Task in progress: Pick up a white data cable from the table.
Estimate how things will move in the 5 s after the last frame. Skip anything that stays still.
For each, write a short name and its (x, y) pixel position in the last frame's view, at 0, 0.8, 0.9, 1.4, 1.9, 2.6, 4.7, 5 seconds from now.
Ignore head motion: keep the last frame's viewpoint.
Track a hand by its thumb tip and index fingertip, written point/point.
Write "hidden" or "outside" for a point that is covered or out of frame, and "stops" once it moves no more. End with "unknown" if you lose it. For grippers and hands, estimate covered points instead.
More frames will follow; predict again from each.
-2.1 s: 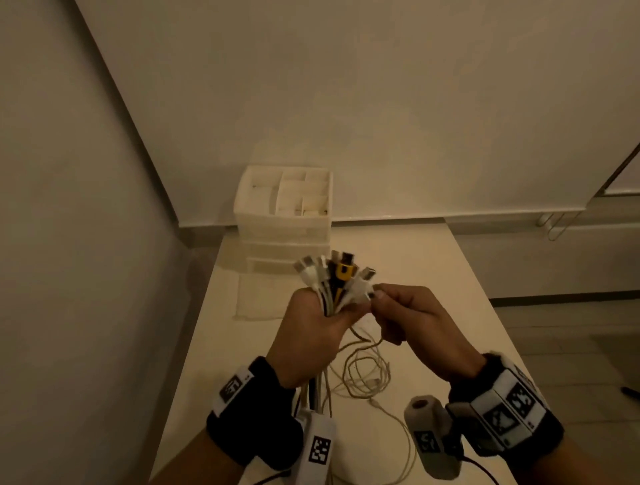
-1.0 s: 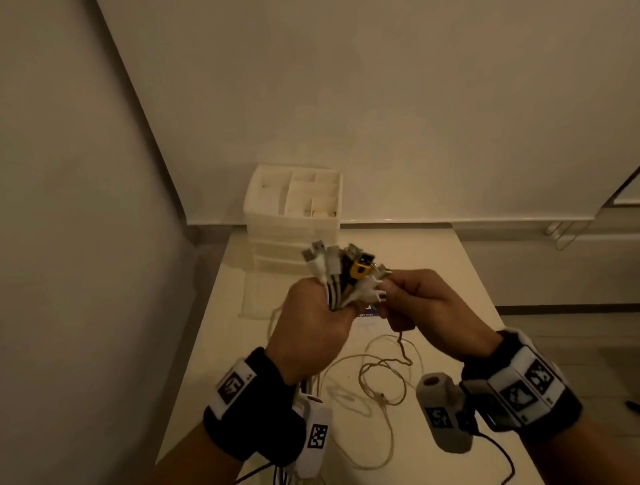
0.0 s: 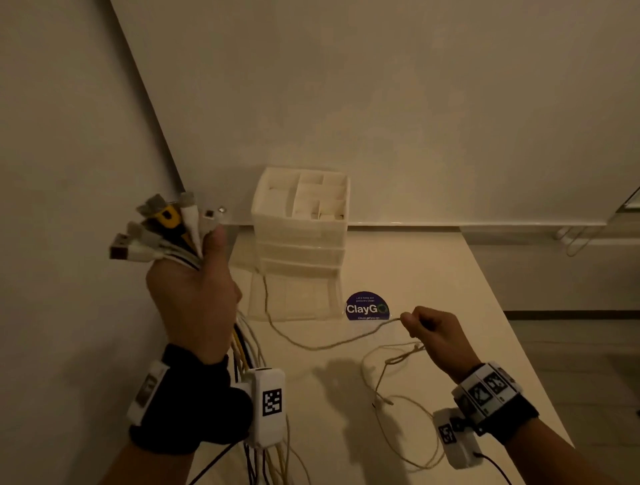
bundle of white, black and yellow cables: (230, 315) (307, 334) (307, 339) (305, 345) (312, 341) (315, 340) hidden (263, 421)
white data cable: (335, 343) (377, 332) (368, 332) (357, 326) (365, 326) (376, 338) hidden hidden
left hand: (217, 224)/(229, 260) (336, 272)/(339, 281) (340, 276)/(339, 284) (331, 270)/(328, 280) (338, 269)/(338, 278) (341, 275)/(345, 286) unknown
right hand: (403, 315)/(417, 339) (382, 309)/(377, 319) (381, 307)/(373, 312) (388, 312)/(380, 314) (393, 306)/(391, 301) (397, 312)/(403, 311) unknown

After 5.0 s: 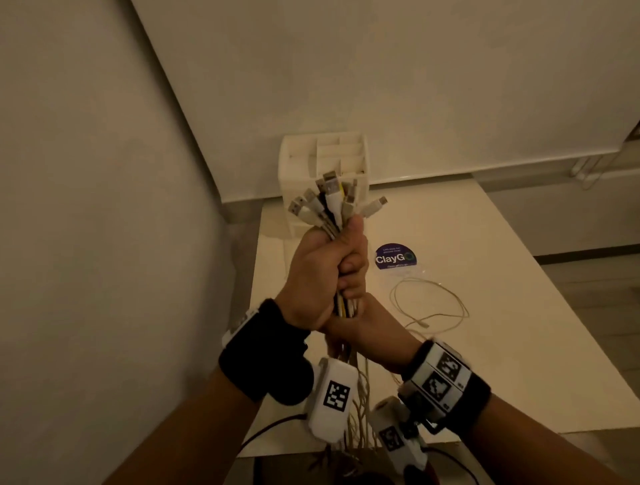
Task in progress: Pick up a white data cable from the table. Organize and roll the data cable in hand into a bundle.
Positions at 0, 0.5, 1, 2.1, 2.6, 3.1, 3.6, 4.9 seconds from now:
bundle of white, black and yellow cables: (346, 308) (348, 308) (354, 318) (381, 298) (396, 294) (388, 286) (344, 290) (368, 281)
white data cable: (425, 318) (425, 318) (425, 318) (458, 282) (435, 266) (428, 271) (430, 295) (425, 312)
left hand: (359, 218)/(354, 248) (345, 215)/(343, 231) (349, 228)/(347, 243) (379, 245)/(376, 248) (392, 227)/(412, 240) (365, 222)/(379, 235) (375, 238)/(364, 240) (393, 256)/(400, 245)
right hand: (309, 329)/(328, 345) (339, 395)/(363, 419) (376, 424)/(365, 390) (447, 241)/(451, 244) (397, 258)/(394, 257) (399, 290)/(401, 311) (437, 291)/(470, 311) (410, 251)/(415, 275)

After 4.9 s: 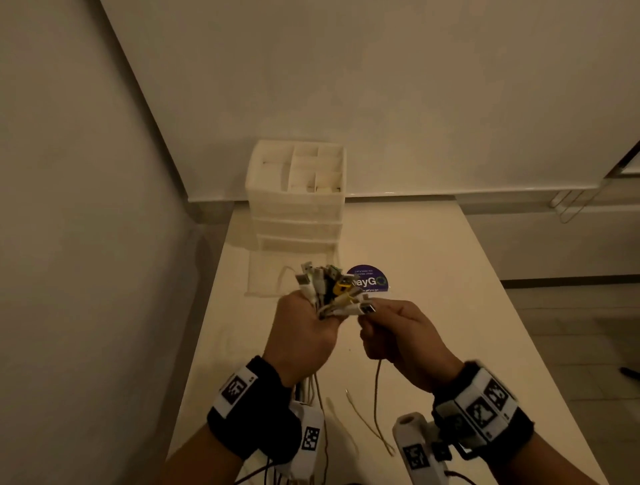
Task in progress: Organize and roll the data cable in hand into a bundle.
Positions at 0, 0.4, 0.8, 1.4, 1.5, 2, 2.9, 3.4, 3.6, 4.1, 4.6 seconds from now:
bundle of white, black and yellow cables: (315, 335) (226, 335) (217, 359) (239, 372) (244, 371) (196, 351) (143, 392) (171, 416) (135, 402) (107, 482) outside
white data cable: (378, 375) (306, 321) (311, 360) (270, 472) hidden hidden hidden hidden hidden hidden hidden
left hand: (348, 306)/(356, 297) (224, 249)/(223, 269) (230, 263)/(239, 275) (270, 265)/(265, 291) (277, 260)/(274, 287) (138, 158)/(143, 192) (6, 203)/(12, 244) (170, 239)/(147, 297) (49, 205)/(59, 261) (120, 316)/(81, 348) (277, 403)/(261, 421)
right hand: (366, 305)/(370, 334) (388, 382)/(392, 416) (438, 467)/outside (319, 454)/(344, 374) (237, 411)/(254, 332) (214, 412)/(247, 435) outside (126, 474)/outside (153, 483)/outside outside (257, 471)/(264, 465)

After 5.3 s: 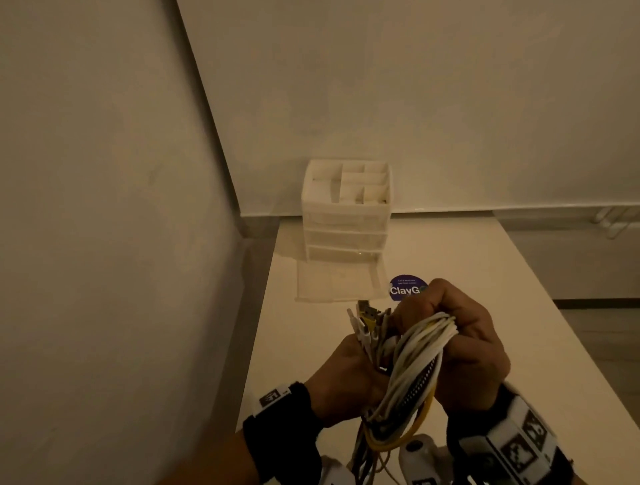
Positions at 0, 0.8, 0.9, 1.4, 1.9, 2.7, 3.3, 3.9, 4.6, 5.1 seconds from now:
bundle of white, black and yellow cables: (402, 380) (385, 364) (376, 348) (373, 326) (387, 324) (371, 291) (287, 270) (291, 294) (402, 371) (424, 353)
left hand: (417, 365)/(424, 353) (384, 325)/(416, 359) (384, 319)/(391, 330) (348, 305)/(351, 318) (377, 304)/(373, 331) (352, 274)/(370, 299) (257, 233)/(260, 268) (264, 261)/(258, 283) (392, 344)/(377, 309) (419, 326)/(418, 299)
right hand: (422, 353)/(420, 331) (427, 339)/(397, 295) (440, 346)/(404, 298) (422, 310)/(389, 316) (421, 284)/(394, 287) (336, 378)/(341, 384) (351, 399)/(374, 418) (418, 392)/(435, 390) (432, 332)/(436, 330) (418, 287)/(434, 283)

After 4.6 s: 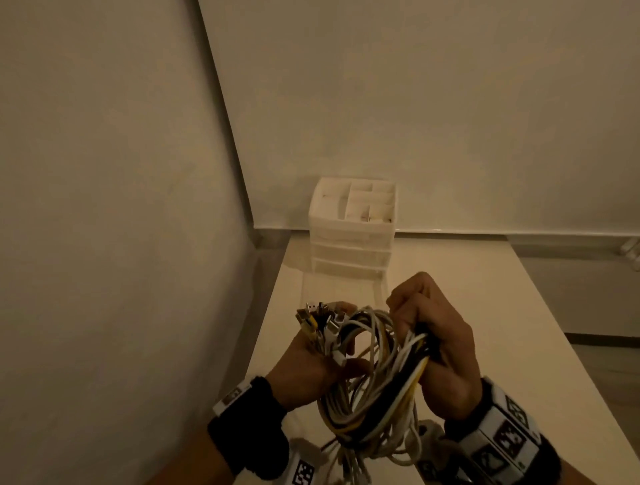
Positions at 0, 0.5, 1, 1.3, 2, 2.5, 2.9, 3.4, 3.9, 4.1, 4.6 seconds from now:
bundle of white, black and yellow cables: (372, 385) (389, 367) (393, 352) (381, 346) (361, 335) (366, 352) (363, 365) (365, 368) (341, 326) (286, 261) (252, 255)
left hand: (369, 358)/(361, 323) (391, 341)/(392, 315) (370, 324)/(387, 316) unknown
right hand: (397, 347)/(402, 346) (386, 303)/(402, 301) (384, 295)/(403, 297) unknown

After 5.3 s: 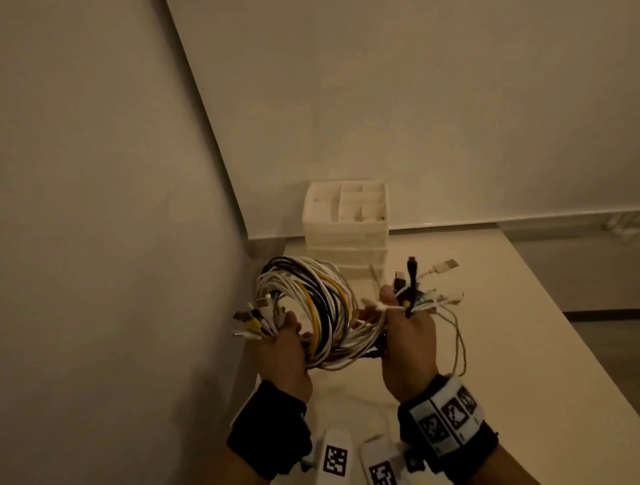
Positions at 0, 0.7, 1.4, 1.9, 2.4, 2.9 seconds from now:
bundle of white, black and yellow cables: (315, 313) (349, 365) (353, 373) (354, 373) (358, 378) (353, 358)
left hand: (297, 313)/(295, 306) (322, 362)/(331, 356) (353, 351)/(335, 313) (360, 343)/(355, 289) (351, 365)/(379, 303) (350, 331)/(356, 302)
right hand: (381, 289)/(369, 299) (386, 351)/(386, 333) (350, 368)/(333, 366) (370, 374)/(333, 372) (366, 364)/(336, 362) (357, 337)/(346, 347)

